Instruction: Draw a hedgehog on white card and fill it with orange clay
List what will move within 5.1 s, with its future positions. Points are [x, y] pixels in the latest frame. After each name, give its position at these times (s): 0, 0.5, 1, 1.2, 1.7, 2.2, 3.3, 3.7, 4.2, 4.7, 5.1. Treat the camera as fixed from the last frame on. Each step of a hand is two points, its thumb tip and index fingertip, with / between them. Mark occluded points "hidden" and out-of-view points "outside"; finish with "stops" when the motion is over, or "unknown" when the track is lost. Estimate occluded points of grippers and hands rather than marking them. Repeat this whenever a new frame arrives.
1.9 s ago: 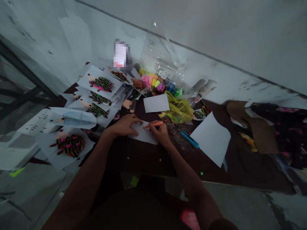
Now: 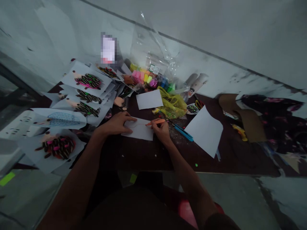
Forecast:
orange marker pen: [156, 123] [158, 124] [159, 126] [159, 126] [160, 128] [160, 128] [167, 120] [154, 123] [144, 124] [142, 124] [141, 124]
left hand: [131, 130]/[137, 121] [132, 130]/[136, 121] [132, 130]/[137, 121] [132, 131]/[137, 121] [132, 131]/[136, 121] [131, 130]/[136, 121] [130, 118]/[130, 119] [133, 116]/[135, 115] [130, 117]/[133, 115] [128, 120]/[134, 117] [128, 120]/[134, 117]
right hand: [151, 121]/[149, 124] [153, 123]/[151, 126] [155, 125]/[152, 128] [155, 125]/[153, 128] [156, 127]/[153, 130] [156, 128]/[152, 131] [162, 118]/[161, 117] [147, 123]/[146, 126] [138, 124]/[137, 125] [136, 124]/[135, 124] [135, 123]/[133, 124]

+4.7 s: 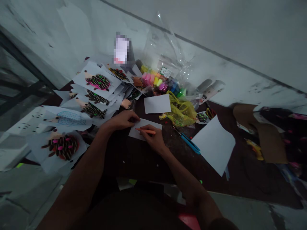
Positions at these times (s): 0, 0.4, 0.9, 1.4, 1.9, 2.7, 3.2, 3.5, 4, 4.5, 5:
orange marker pen: [146, 131] [145, 131] [146, 130] [145, 131] [146, 131] [147, 132] [149, 133] [150, 134] [153, 135] [158, 136] [157, 136]
left hand: [132, 124]/[139, 122] [132, 124]/[139, 122] [131, 126]/[139, 123] [132, 127]/[139, 123] [132, 127]/[139, 123] [132, 128]/[139, 123] stops
right hand: [140, 130]/[139, 130] [139, 130]/[138, 130] [139, 130]/[138, 130] [139, 130]/[138, 130] [140, 130]/[138, 131] [141, 131]/[140, 132] [143, 132]/[142, 134] [144, 133]/[143, 134] [147, 134]/[146, 136] [152, 135]/[151, 138] [150, 135]/[149, 136]

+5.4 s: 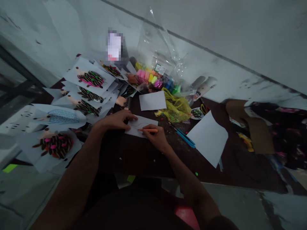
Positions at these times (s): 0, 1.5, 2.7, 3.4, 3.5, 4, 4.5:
orange marker pen: [149, 130] [155, 131] [158, 130] [155, 130] [156, 130] [159, 129] [160, 129]
left hand: [129, 127]/[137, 120] [130, 127]/[137, 120] [140, 130]/[145, 124] stops
right hand: [143, 130]/[141, 131] [150, 131]/[149, 133] [152, 130]/[151, 132] [150, 131]/[148, 132] [150, 131]/[149, 133] [153, 130]/[153, 133] [154, 129]/[154, 132]

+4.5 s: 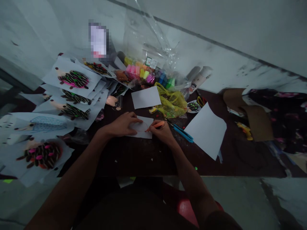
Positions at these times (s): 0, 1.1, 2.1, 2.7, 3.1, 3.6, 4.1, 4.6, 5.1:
orange marker pen: [155, 127] [159, 124] [159, 126] [163, 125] [158, 126] [163, 126] [153, 133] [156, 132] [158, 133]
left hand: [135, 131]/[142, 123] [135, 132]/[143, 123] [135, 132]/[142, 123] [135, 132]/[142, 123] [135, 132]/[141, 123] [132, 125]/[138, 118] [127, 119]/[130, 117] stops
right hand: [150, 128]/[149, 130] [153, 125]/[153, 128] [152, 126]/[154, 129] [156, 126]/[157, 128] [153, 126]/[154, 129] [157, 123]/[154, 124] [148, 132]/[148, 132] [153, 132]/[151, 129] [157, 131]/[153, 127]

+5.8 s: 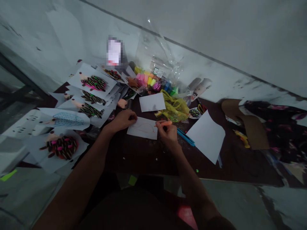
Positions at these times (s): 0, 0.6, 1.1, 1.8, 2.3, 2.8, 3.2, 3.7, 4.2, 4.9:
orange marker pen: [164, 124] [151, 121] [149, 121] [150, 120] [151, 119] [153, 119] [155, 119] [156, 119] [154, 119] [150, 120]
left hand: [135, 120]/[136, 121] [135, 128]/[137, 122] stops
right hand: [157, 123]/[155, 127] [145, 119]/[146, 125] [143, 120]/[145, 126] [145, 117]/[146, 125] [146, 117]/[147, 124] [148, 117]/[149, 123] [150, 117]/[150, 123] [151, 118]/[152, 123] [149, 117]/[150, 123] [145, 118]/[146, 123]

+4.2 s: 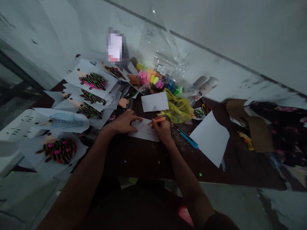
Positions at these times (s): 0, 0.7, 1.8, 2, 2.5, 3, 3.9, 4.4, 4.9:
orange marker pen: [157, 121] [153, 121] [160, 122] [162, 122] [162, 124] [155, 128] [152, 127] [153, 129] [152, 131]
left hand: [136, 130]/[142, 121] [136, 130]/[142, 121] [136, 129]/[142, 121] [137, 129]/[142, 121] [136, 120]/[142, 120] stops
right hand: [152, 119]/[152, 124] [148, 119]/[148, 124] [155, 119]/[156, 126] [157, 120]/[158, 126] [158, 121]/[156, 126] [150, 125]/[150, 129] [147, 125]/[148, 128] [149, 126]/[150, 130] [147, 128]/[149, 133]

